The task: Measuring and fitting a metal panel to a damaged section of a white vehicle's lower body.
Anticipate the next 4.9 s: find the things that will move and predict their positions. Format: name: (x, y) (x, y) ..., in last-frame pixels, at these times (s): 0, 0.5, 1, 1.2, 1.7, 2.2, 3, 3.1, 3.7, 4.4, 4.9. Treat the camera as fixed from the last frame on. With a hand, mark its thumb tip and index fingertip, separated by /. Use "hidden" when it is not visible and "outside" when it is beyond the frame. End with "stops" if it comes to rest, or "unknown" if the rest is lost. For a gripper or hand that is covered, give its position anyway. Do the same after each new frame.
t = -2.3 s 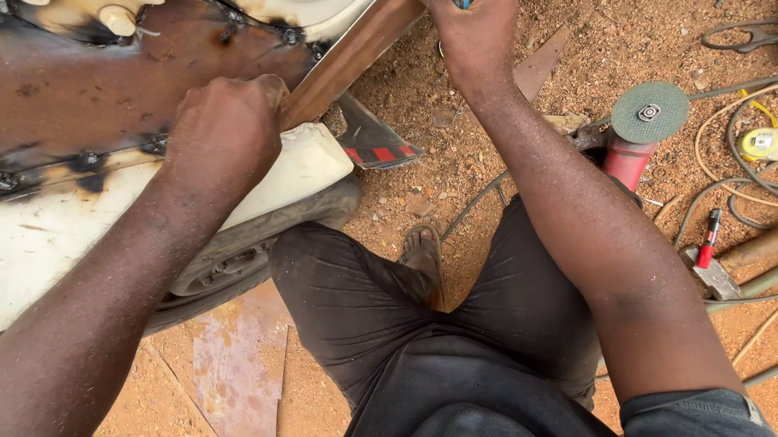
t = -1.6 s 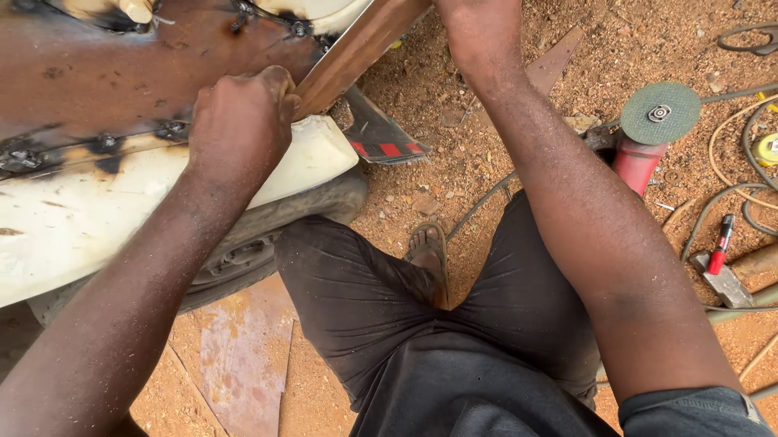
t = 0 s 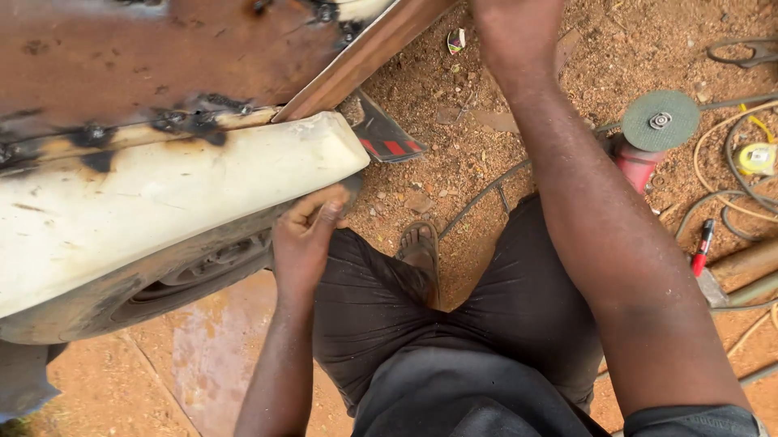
rusty brown metal panel strip: (370, 51) (375, 48) (381, 44) (377, 53) (370, 54) (374, 49) (365, 59) (364, 60) (367, 65) (367, 66) (359, 68)
blue steel chisel: hidden hidden outside outside (563, 45) (574, 35) (544, 29) (508, 37) (569, 21) (489, 59) (475, 73)
left hand: (338, 202)/(340, 190) (390, 165)/(379, 114) (448, 73)/(440, 64) (371, 51)/(395, 30) (366, 48)/(400, 33) (370, 48)/(391, 40) (364, 55)/(395, 45) (362, 55)/(387, 45) (359, 62)/(392, 44) (361, 62)/(391, 57) (353, 66)/(383, 50)

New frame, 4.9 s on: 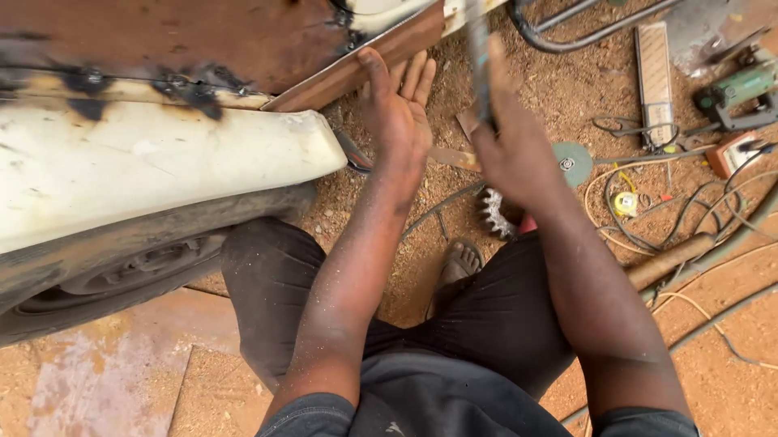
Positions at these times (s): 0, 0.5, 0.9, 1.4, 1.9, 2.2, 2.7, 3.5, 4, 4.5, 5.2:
rusty brown metal panel strip: (361, 66) (389, 56) (386, 65) (377, 62) (367, 69) (381, 73) (361, 62) (346, 46) (345, 57) (358, 66) (371, 59)
blue steel chisel: (481, 79) (363, 86) (365, 118) (349, 112) (350, 114) (488, 128) (434, 120) (447, 118) (453, 126) (445, 116) (330, 141)
left hand: (364, 59)/(379, 56) (378, 60)/(384, 59) (389, 69)/(397, 64) (381, 62)/(409, 55) (368, 70)/(389, 58) (394, 63)/(415, 64) (375, 54)/(382, 55) (363, 41)/(355, 47) (366, 45)/(370, 50) (379, 56)/(374, 60) (380, 54)/(362, 51)
right hand: (483, 110)/(515, 43) (410, 156)/(384, 99) (393, 163)/(381, 112) (388, 173)/(364, 122) (405, 167)/(397, 140) (489, 143)/(486, 115) (454, 124)/(426, 110) (477, 119)/(448, 111) (458, 162)/(465, 107) (447, 156)/(454, 103) (346, 182)/(335, 146)

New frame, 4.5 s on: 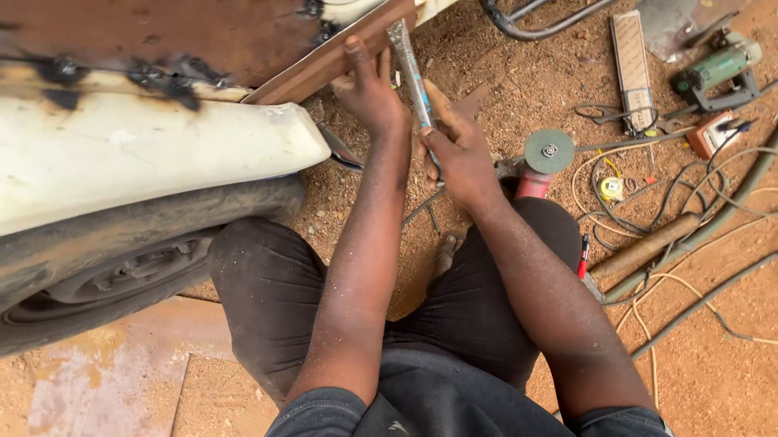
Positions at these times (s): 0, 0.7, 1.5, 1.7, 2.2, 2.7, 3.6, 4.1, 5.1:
rusty brown metal panel strip: (333, 59) (345, 52) (332, 59) (332, 56) (306, 82) (325, 58) (298, 60) (326, 53) (357, 65)
blue steel chisel: (418, 100) (284, 123) (284, 119) (382, 106) (418, 169) (243, 210) stops
left hand: (352, 47)/(349, 55) (352, 45)/(336, 46) (344, 50)/(324, 53) (346, 43)/(358, 49) (369, 53)/(366, 45) (342, 51)/(350, 33) (333, 48)/(340, 52) (322, 51)/(328, 39) (375, 48)/(379, 48)
right hand: (421, 134)/(425, 85) (325, 162)/(311, 126) (332, 172)/(318, 135) (392, 156)/(403, 121) (409, 220)/(414, 217) (443, 207)/(456, 203) (449, 170)/(451, 180) (416, 188)/(418, 175) (411, 120)/(415, 111)

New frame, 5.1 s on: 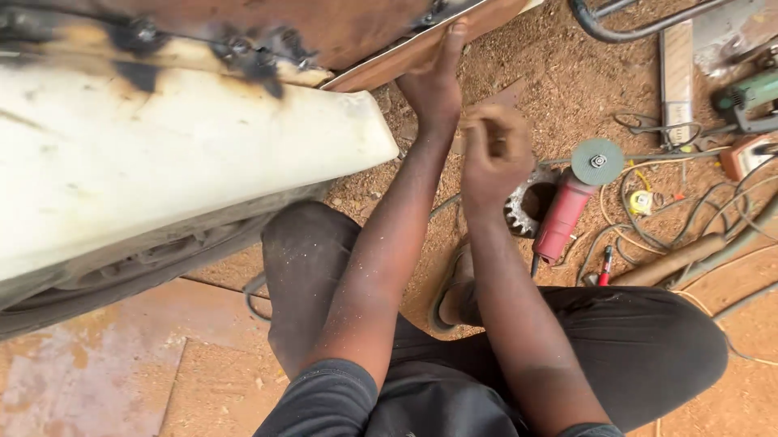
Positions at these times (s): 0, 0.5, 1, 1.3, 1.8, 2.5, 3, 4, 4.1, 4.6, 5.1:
rusty brown metal panel strip: (425, 46) (422, 62) (423, 57) (420, 53) (436, 52) (421, 65) (409, 63) (412, 68) (409, 68) (413, 70) (406, 83)
small white chalk piece: hidden (332, 111) (310, 115) (322, 113) (303, 114) (386, 127) hidden hidden hidden hidden hidden
left hand: (454, 29)/(450, 27) (410, 41)/(406, 37) (329, 99)/(327, 93) (314, 112)/(310, 104) (341, 147)/(334, 137) (424, 55)/(406, 43) (432, 51)/(422, 41) (439, 56)/(441, 43) (438, 57)/(441, 46) (441, 54)/(459, 50) (446, 64)/(459, 57)
right hand: (486, 113)/(494, 103) (330, 117)/(340, 111) (311, 122)/(320, 126) (323, 116)/(335, 118) (301, 116)/(315, 121) (389, 126)/(395, 132) (485, 20)/(464, 46) (483, 7)/(497, 9) (485, 11)/(499, 15) (493, 19)/outside (496, 32)/(501, 26)

